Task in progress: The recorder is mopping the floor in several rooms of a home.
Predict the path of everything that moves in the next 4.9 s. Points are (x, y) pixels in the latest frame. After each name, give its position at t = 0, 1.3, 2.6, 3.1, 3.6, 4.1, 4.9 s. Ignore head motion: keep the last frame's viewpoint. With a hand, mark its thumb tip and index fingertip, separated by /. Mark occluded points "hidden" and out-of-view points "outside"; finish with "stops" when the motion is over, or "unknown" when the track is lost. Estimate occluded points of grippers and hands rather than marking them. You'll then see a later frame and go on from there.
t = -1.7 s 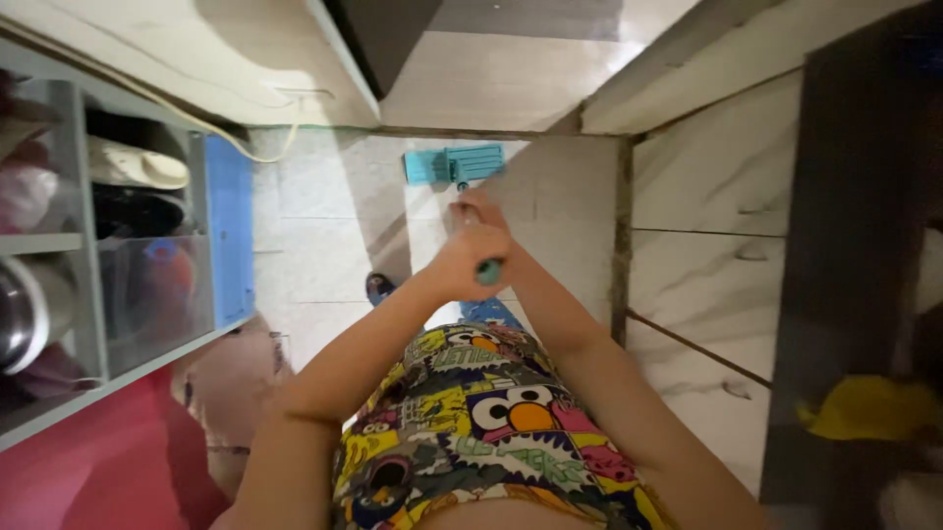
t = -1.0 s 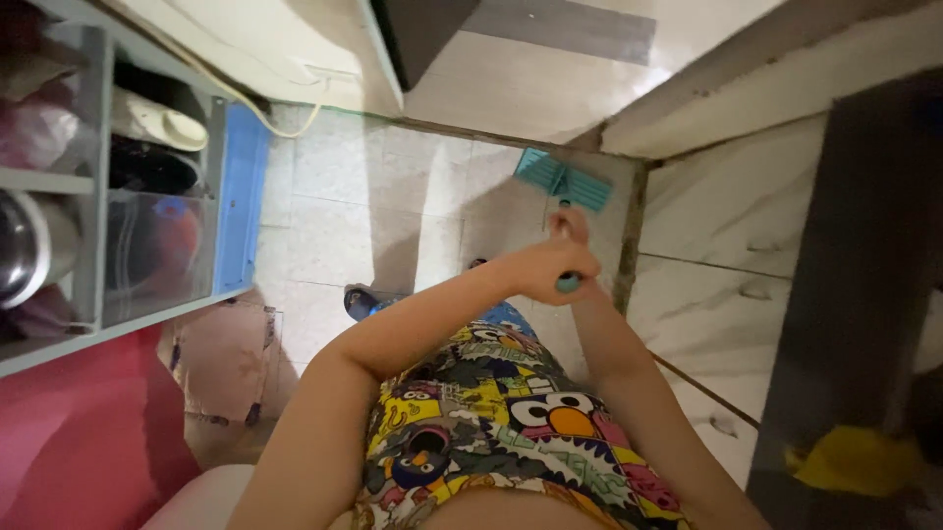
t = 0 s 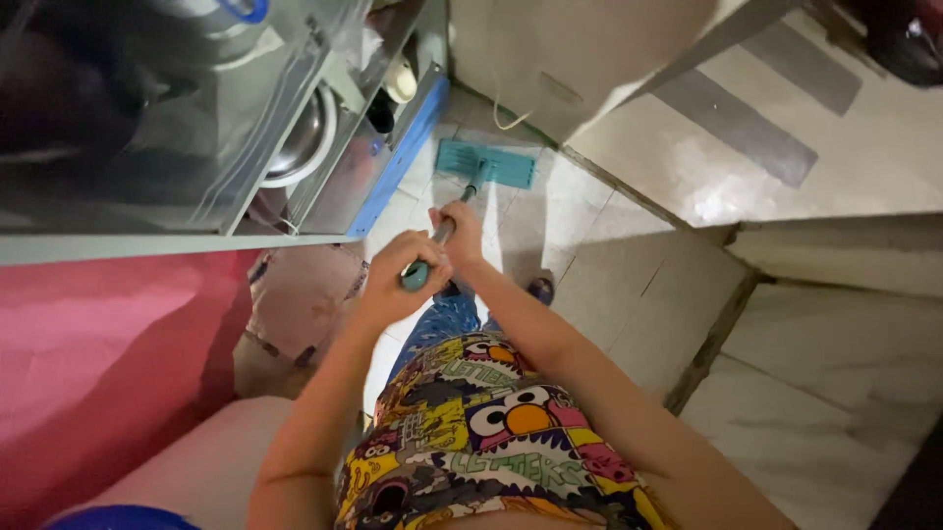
teal flat mop: (477, 177) (447, 200) (483, 149) (452, 182) (528, 118) (492, 173) (473, 173)
left hand: (448, 266)/(433, 265) (364, 315)/(365, 326) (468, 250)/(465, 257) (369, 288)/(372, 297) (487, 233)/(482, 236) (448, 296)/(444, 304) (450, 277)/(451, 278)
right hand: (428, 212)/(438, 216) (391, 280)/(401, 273) (454, 212)/(460, 210) (397, 244)/(404, 244) (492, 201)/(491, 187) (440, 272)/(449, 267) (436, 258)/(436, 248)

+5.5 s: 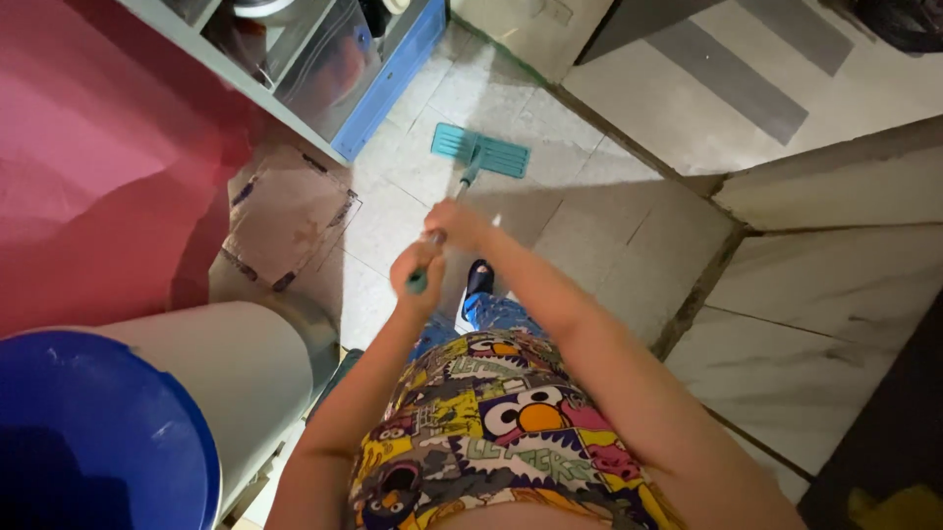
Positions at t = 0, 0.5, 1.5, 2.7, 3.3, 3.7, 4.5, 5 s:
teal flat mop: (473, 165) (455, 187) (475, 168) (466, 181) (502, 123) (459, 182) (496, 110) (444, 165)
left hand: (438, 257)/(434, 265) (403, 296)/(400, 301) (464, 299)/(459, 311) (460, 302)/(458, 307) (496, 248)/(492, 246) (408, 309)/(409, 319) (480, 243)/(475, 237) (403, 300)/(401, 315)
right hand: (430, 239)/(433, 236) (396, 273)/(411, 264) (451, 265)/(461, 265) (434, 271)/(447, 261) (491, 197)/(481, 191) (410, 280)/(426, 271) (480, 205)/(470, 190) (408, 268)/(416, 263)

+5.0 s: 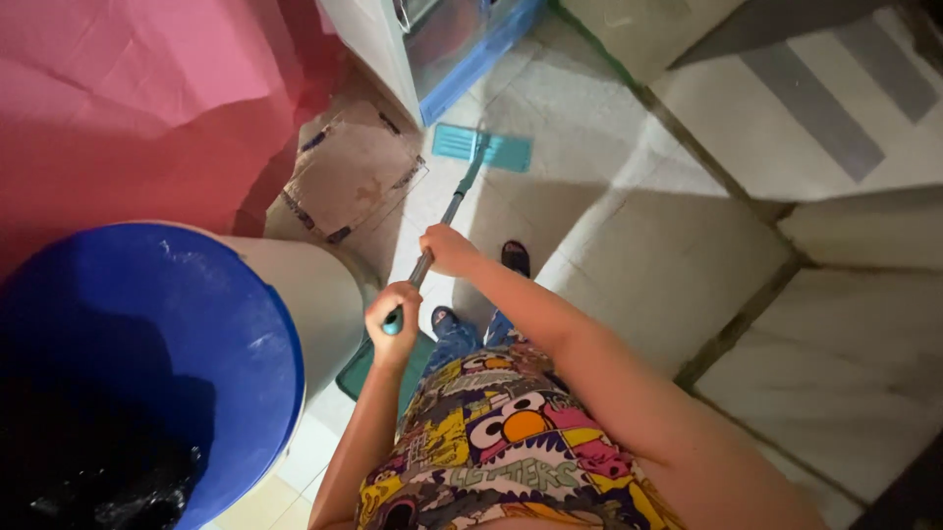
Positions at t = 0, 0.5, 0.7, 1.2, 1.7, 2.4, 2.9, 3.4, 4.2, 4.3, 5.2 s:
teal flat mop: (474, 165) (551, 152) (597, 153) (526, 204) (594, 280) (592, 391) (365, 394) (520, 418) (638, 470) (639, 470) (534, 455)
left hand: (413, 292)/(409, 307) (472, 261)/(466, 266) (540, 251)/(535, 251) (417, 271)/(413, 276) (465, 271)/(465, 272) (520, 432)/(517, 435) (193, 421)/(193, 438) (451, 471)/(444, 475) (578, 515)/(568, 519) (579, 521)/(564, 524) (414, 486)/(411, 482)
right hand: (419, 260)/(429, 257) (487, 219)/(489, 218) (550, 197)/(546, 208) (439, 243)/(440, 237) (497, 261)/(499, 253) (511, 368)/(514, 370) (264, 361)/(276, 355) (432, 383)/(443, 377) (542, 430)/(548, 429) (539, 434)/(544, 438) (445, 407)/(447, 404)

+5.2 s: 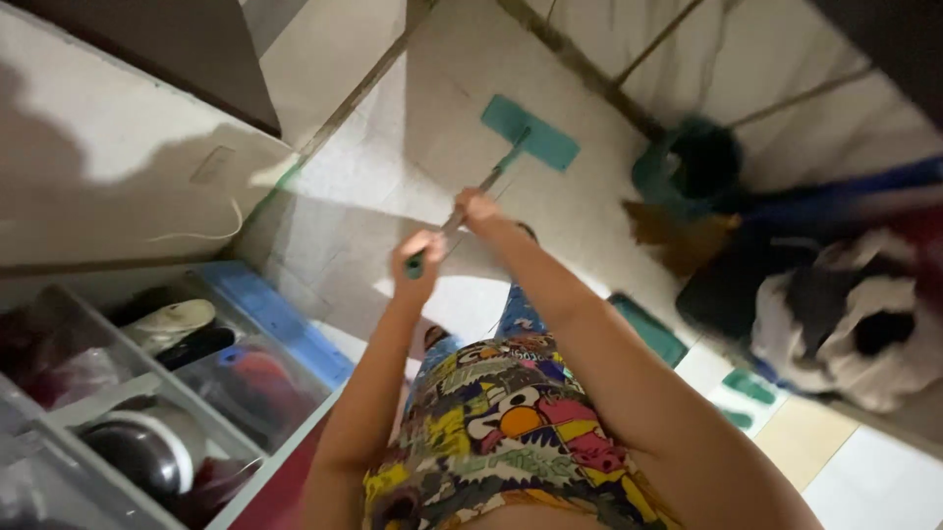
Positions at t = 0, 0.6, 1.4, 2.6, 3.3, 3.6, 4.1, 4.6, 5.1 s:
teal flat mop: (516, 149) (505, 207) (613, 166) (631, 146) (589, 201) (617, 161) (612, 190) (660, 143) (581, 273)
left hand: (437, 245)/(433, 247) (401, 352)/(404, 358) (560, 277)/(551, 286) (600, 284)/(596, 282) (525, 357)/(518, 362) (574, 298)/(567, 298) (557, 333)/(546, 334) (653, 255)/(639, 257) (513, 385)/(510, 386)
right hand: (459, 217)/(457, 213) (446, 299)/(446, 291) (532, 248)/(542, 249) (562, 237)/(570, 236) (502, 294)/(513, 296) (548, 243)/(557, 244) (527, 268)/(536, 271) (584, 218)/(592, 219) (494, 310)/(505, 311)

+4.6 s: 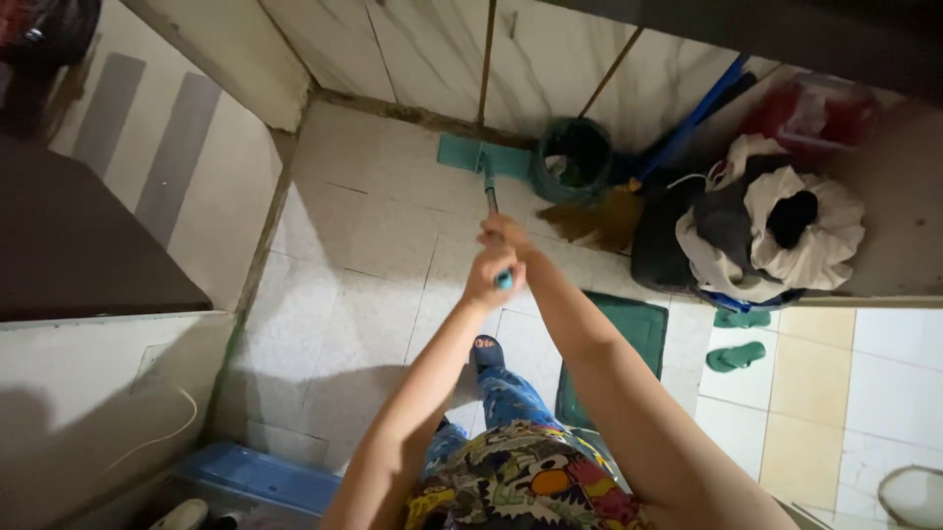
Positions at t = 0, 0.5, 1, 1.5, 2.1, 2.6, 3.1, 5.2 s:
teal flat mop: (486, 169) (473, 310) (472, 446) (507, 379) (507, 521) (522, 501) (498, 443) (504, 511)
left hand: (521, 265)/(510, 272) (452, 445)/(449, 448) outside (504, 504)/(497, 513) outside outside (518, 508)/(498, 490) outside
right hand: (474, 254)/(481, 252) (432, 376)/(443, 371) (422, 505)/(432, 503) (485, 450)/(475, 421) outside (522, 485)/(519, 476) (496, 404)/(500, 397) (519, 448)/(497, 440)

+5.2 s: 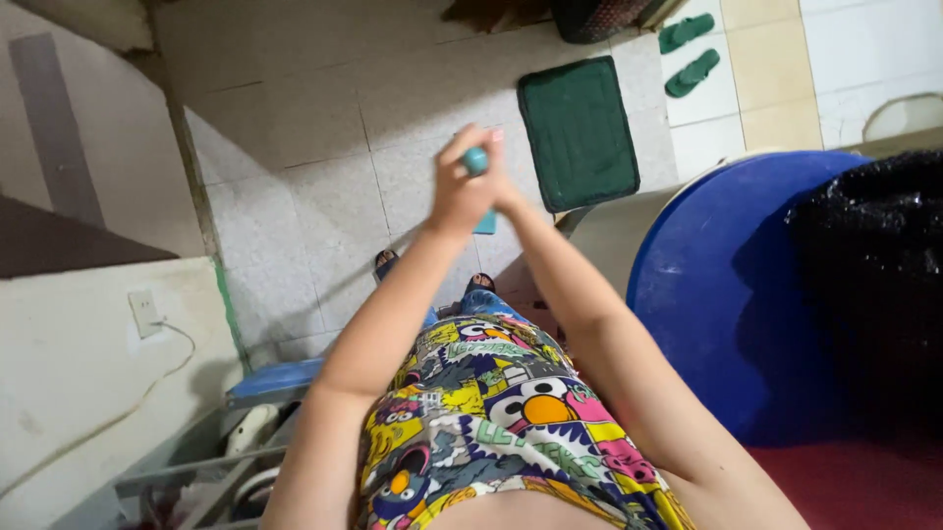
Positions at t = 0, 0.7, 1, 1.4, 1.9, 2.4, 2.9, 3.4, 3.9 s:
teal flat mop: (477, 165) (477, 196) (509, 185) (403, 230) (373, 281) (522, 336) (430, 351) (432, 391) (539, 341)
left hand: (498, 137)/(490, 149) (541, 185)/(532, 198) (561, 172)/(550, 187) (341, 232)/(341, 251) (431, 240)/(426, 260) (583, 313)/(573, 327) (421, 411)/(424, 423) (481, 444)/(480, 452) (561, 381)/(554, 396)
right hand: (483, 144)/(461, 150) (538, 183)/(512, 205) (540, 176)/(535, 177) (366, 243)/(366, 238) (401, 246)/(399, 249) (566, 273)/(563, 289) (413, 350)/(410, 339) (447, 373)/(439, 377) (515, 334)/(512, 336)

